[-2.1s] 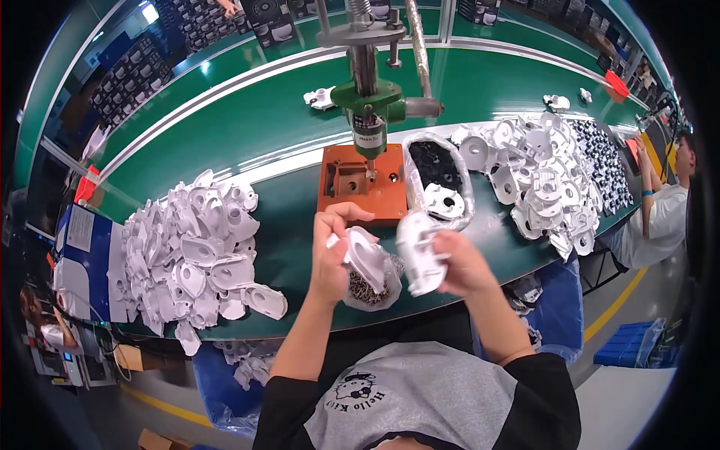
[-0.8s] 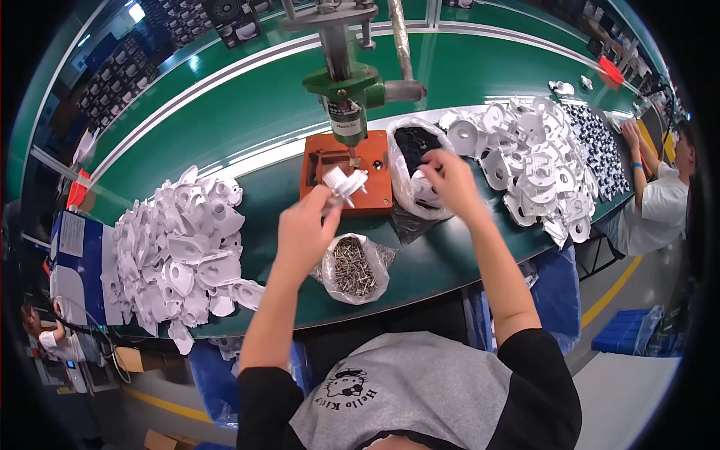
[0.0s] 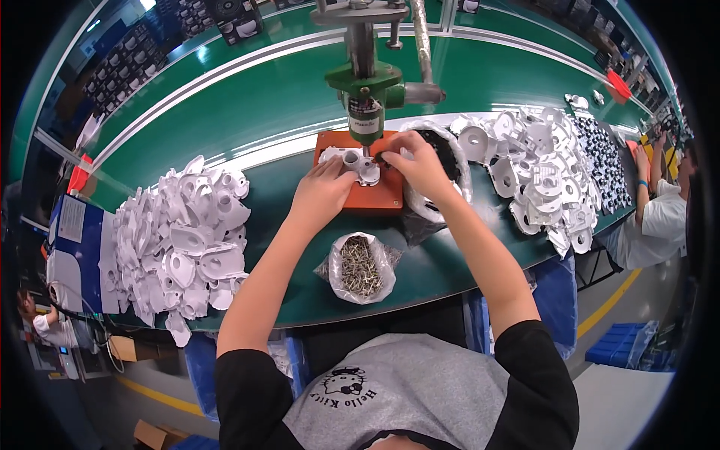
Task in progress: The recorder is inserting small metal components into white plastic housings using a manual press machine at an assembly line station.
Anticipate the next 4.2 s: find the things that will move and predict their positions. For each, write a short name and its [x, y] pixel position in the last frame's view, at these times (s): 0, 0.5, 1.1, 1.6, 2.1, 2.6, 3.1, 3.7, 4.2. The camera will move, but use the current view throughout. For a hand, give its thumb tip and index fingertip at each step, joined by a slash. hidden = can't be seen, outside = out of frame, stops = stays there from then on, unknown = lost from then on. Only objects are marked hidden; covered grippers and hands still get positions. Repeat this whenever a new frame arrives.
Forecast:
white plastic plate with pegs: [367, 171] [353, 177] stops
small metal pin: hidden hidden hidden hidden hidden hidden [373, 242] [379, 155] [373, 154]
right hand: [388, 154]/[387, 150] [372, 160]/[382, 149] [380, 283]/[376, 278] [384, 281]/[380, 276] [380, 276]/[378, 269] [378, 276]/[381, 270] [376, 232]/[376, 230] [381, 154]/[381, 150] [370, 156]/[377, 150]

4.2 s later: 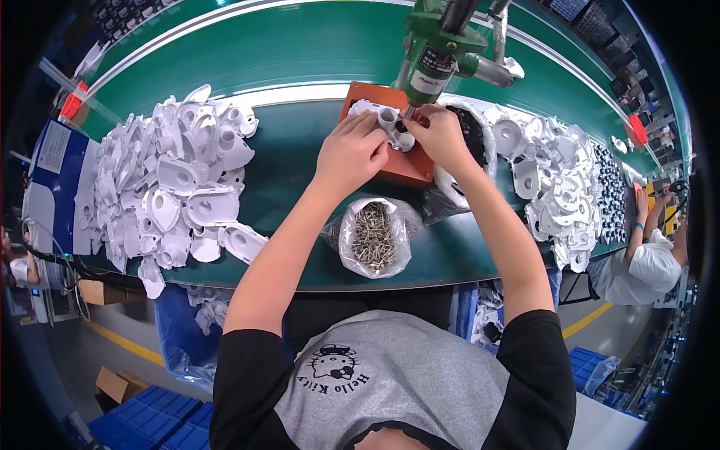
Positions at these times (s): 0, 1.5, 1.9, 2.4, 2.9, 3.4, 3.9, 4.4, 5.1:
white plastic housing with spout: [386, 117] [379, 116] [387, 117] [381, 105] [283, 46] stops
white plastic plate with pegs: [403, 139] [396, 136] [408, 140] [395, 113] [285, 38] stops
small black plastic cap: [402, 126] [402, 126] [402, 126] [383, 96] hidden hidden hidden hidden hidden
metal press lever with red knob: [501, 28] [527, 15] [525, 156] [500, 7] [505, 18] stops
white plastic housing with spout: [243, 242] [243, 242] [243, 242] [243, 242] [243, 242] [257, 238] [382, 210] [398, 214] [426, 203]
white plastic plate with pegs: [507, 136] [507, 136] [507, 136] [507, 136] [508, 138] [528, 157] [383, 200] [398, 204] [413, 185]
left hand: [382, 141]/[379, 137] [380, 145]/[380, 138] [377, 143]/[375, 127] [371, 113]/[354, 90] [289, 127]/[273, 115] [247, 237]/[244, 228] [344, 175]/[370, 170] [359, 179]/[375, 195] [398, 225]/[400, 197]

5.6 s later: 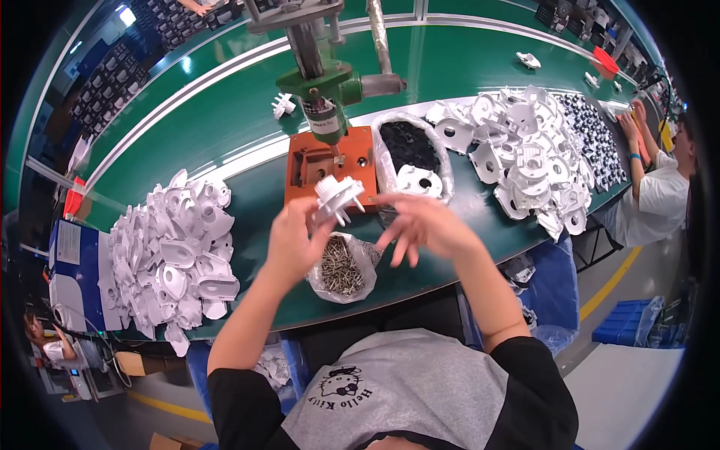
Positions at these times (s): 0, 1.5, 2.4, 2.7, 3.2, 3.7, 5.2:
white plastic housing with spout: [332, 198] [318, 165] [315, 166] [315, 165] [315, 163] [314, 163] [309, 157]
white plastic plate with pegs: [343, 198] [332, 175] [333, 177] [332, 178] [332, 176] [332, 176] [319, 163]
small metal pin: hidden hidden [349, 252] [351, 256] [350, 153] [349, 155] hidden
left hand: [330, 229]/[322, 207] [330, 179]/[322, 165] [329, 178]/[322, 162] [329, 178]/[322, 163] [331, 178]/[324, 160] [332, 180]/[325, 159] [317, 161]/[302, 146]
right hand: [400, 195]/[379, 198] [345, 155]/[351, 134] [359, 263]/[357, 258] [361, 253]/[358, 248] [351, 152]/[353, 149] [348, 155]/[352, 150] [397, 41]/[398, 22]

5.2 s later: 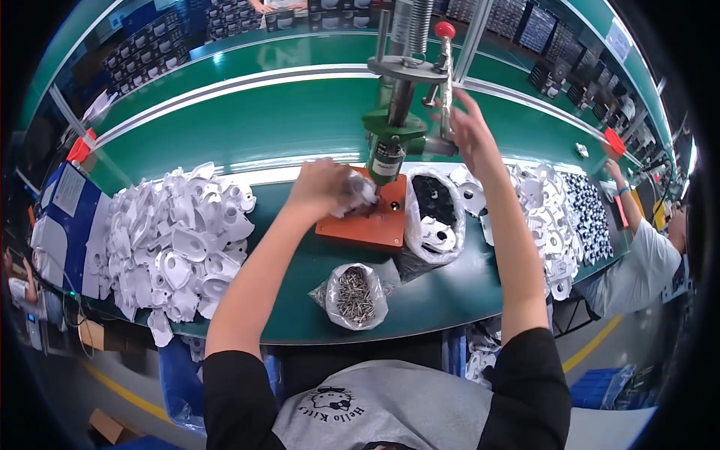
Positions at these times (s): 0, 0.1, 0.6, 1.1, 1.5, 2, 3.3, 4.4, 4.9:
white plastic housing with spout: [354, 189] [321, 156] [279, 138] stops
white plastic plate with pegs: [362, 197] [323, 168] [277, 133] stops
white plastic housing with spout: [216, 290] [218, 288] [227, 280] [254, 278] [353, 272] [372, 277] [356, 214] [363, 195] [362, 194]
white plastic plate with pegs: [472, 196] [472, 196] [476, 193] [431, 258] [367, 268] [385, 271] [376, 227] [378, 210] [377, 212]
left hand: [351, 193]/[339, 176] [325, 167]/[311, 157] [239, 262]/[232, 240] [248, 288]/[245, 274] [341, 270]/[352, 270] [373, 282]/[371, 279] [344, 233]/[351, 223] [361, 212]/[359, 202] [358, 211]/[355, 203]
right hand: [454, 107]/[455, 87] [459, 172]/[467, 147] [479, 195]/[485, 188] [443, 245]/[442, 230] [377, 301]/[375, 270] [406, 280]/[399, 269] [435, 208]/[437, 199] [384, 196]/[384, 195] [378, 198]/[384, 194]

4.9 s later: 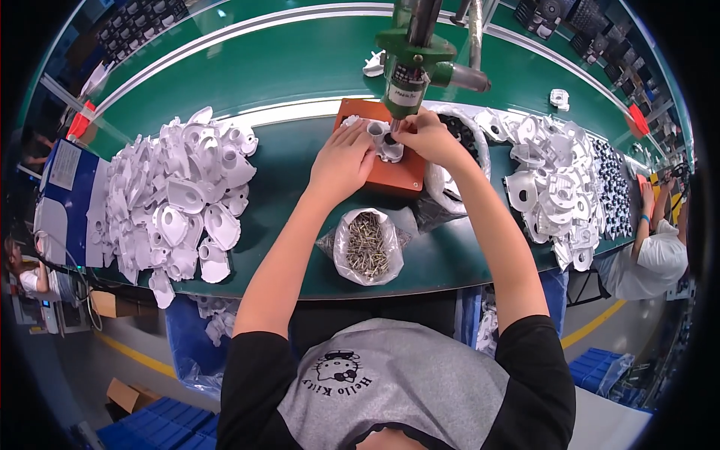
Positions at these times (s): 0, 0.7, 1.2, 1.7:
right hand: [393, 137]/[399, 133] [386, 255]/[381, 250] [383, 267]/[386, 261] [388, 264]/[387, 258]

